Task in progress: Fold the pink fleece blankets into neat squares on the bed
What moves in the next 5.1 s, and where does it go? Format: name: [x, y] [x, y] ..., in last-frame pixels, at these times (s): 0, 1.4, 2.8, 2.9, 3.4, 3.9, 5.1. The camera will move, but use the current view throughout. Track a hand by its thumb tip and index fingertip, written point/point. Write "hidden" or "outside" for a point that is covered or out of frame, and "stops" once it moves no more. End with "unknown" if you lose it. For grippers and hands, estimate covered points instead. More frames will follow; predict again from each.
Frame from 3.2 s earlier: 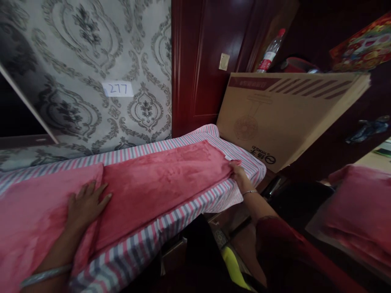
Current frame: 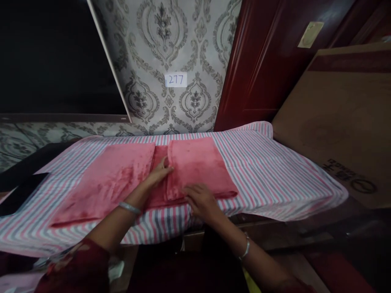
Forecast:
left hand: [175, 166]/[171, 155] [175, 185]/[179, 182] [175, 191]/[180, 188] [174, 191]/[180, 188] [171, 193]/[178, 190] [174, 196]/[178, 189] [170, 197]/[177, 191]
right hand: [187, 195]/[180, 191] [234, 196]/[229, 191] [238, 192]/[236, 189] stops

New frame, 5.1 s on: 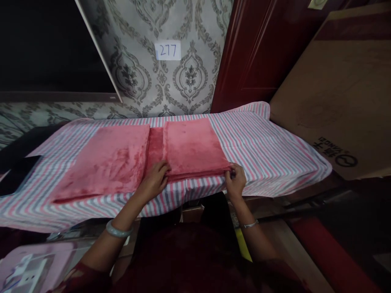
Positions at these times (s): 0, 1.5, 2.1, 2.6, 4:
pink fleece blanket: [153, 152] [155, 138] [157, 140] [169, 152] [156, 154]
left hand: [166, 176]/[172, 170] [205, 117]/[201, 120] [205, 120]/[203, 122] [196, 119]/[192, 121] [173, 122]/[171, 125]
right hand: [228, 171]/[227, 167] [229, 172]/[224, 168] [230, 175]/[227, 171] [229, 171]/[231, 161] [206, 176]/[199, 172]

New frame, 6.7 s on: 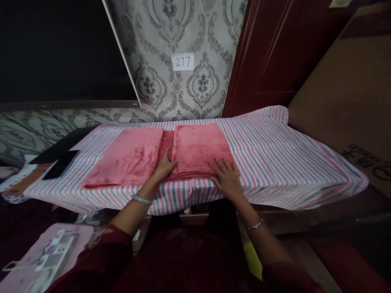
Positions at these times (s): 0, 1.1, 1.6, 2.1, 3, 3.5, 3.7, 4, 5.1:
left hand: [179, 163]/[168, 147] [175, 167]/[168, 150] [178, 138]/[170, 130] [179, 124]/[173, 123] [179, 129]/[172, 126] [177, 143]/[172, 134] [177, 144]/[172, 133] [181, 155]/[171, 141] [176, 153]/[172, 142]
right hand: [211, 176]/[209, 164] [212, 162]/[213, 151] [210, 139]/[211, 131] [203, 129]/[205, 124] [202, 132]/[204, 128] [193, 148]/[195, 139] [193, 149]/[195, 140] [194, 149]/[195, 140] [205, 155]/[203, 147]

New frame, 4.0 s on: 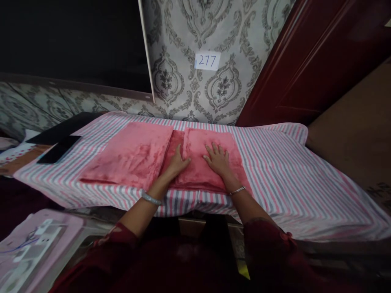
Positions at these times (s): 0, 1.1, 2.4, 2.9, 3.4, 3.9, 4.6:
left hand: [189, 159]/[181, 143] [185, 157]/[182, 144] [202, 175]/[201, 161] [200, 176]/[200, 162] [209, 152]/[204, 141] [207, 154]/[202, 142] [210, 138]/[205, 133]
right hand: [204, 155]/[206, 145] [216, 165]/[215, 155] [228, 171]/[227, 164] [220, 149]/[222, 142] [219, 150]/[221, 143] [221, 139]/[223, 135] [214, 141]/[217, 137]

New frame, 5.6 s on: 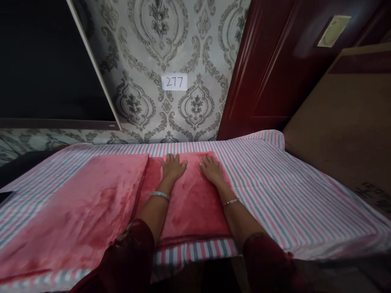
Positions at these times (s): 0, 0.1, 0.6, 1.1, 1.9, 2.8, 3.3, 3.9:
right hand: [201, 162]/[202, 157] [201, 158]/[202, 153] [201, 159]/[202, 154] [201, 158]/[203, 153] [195, 165]/[192, 158] [197, 187]/[197, 174] [198, 186]/[198, 173] [199, 209]/[198, 193]

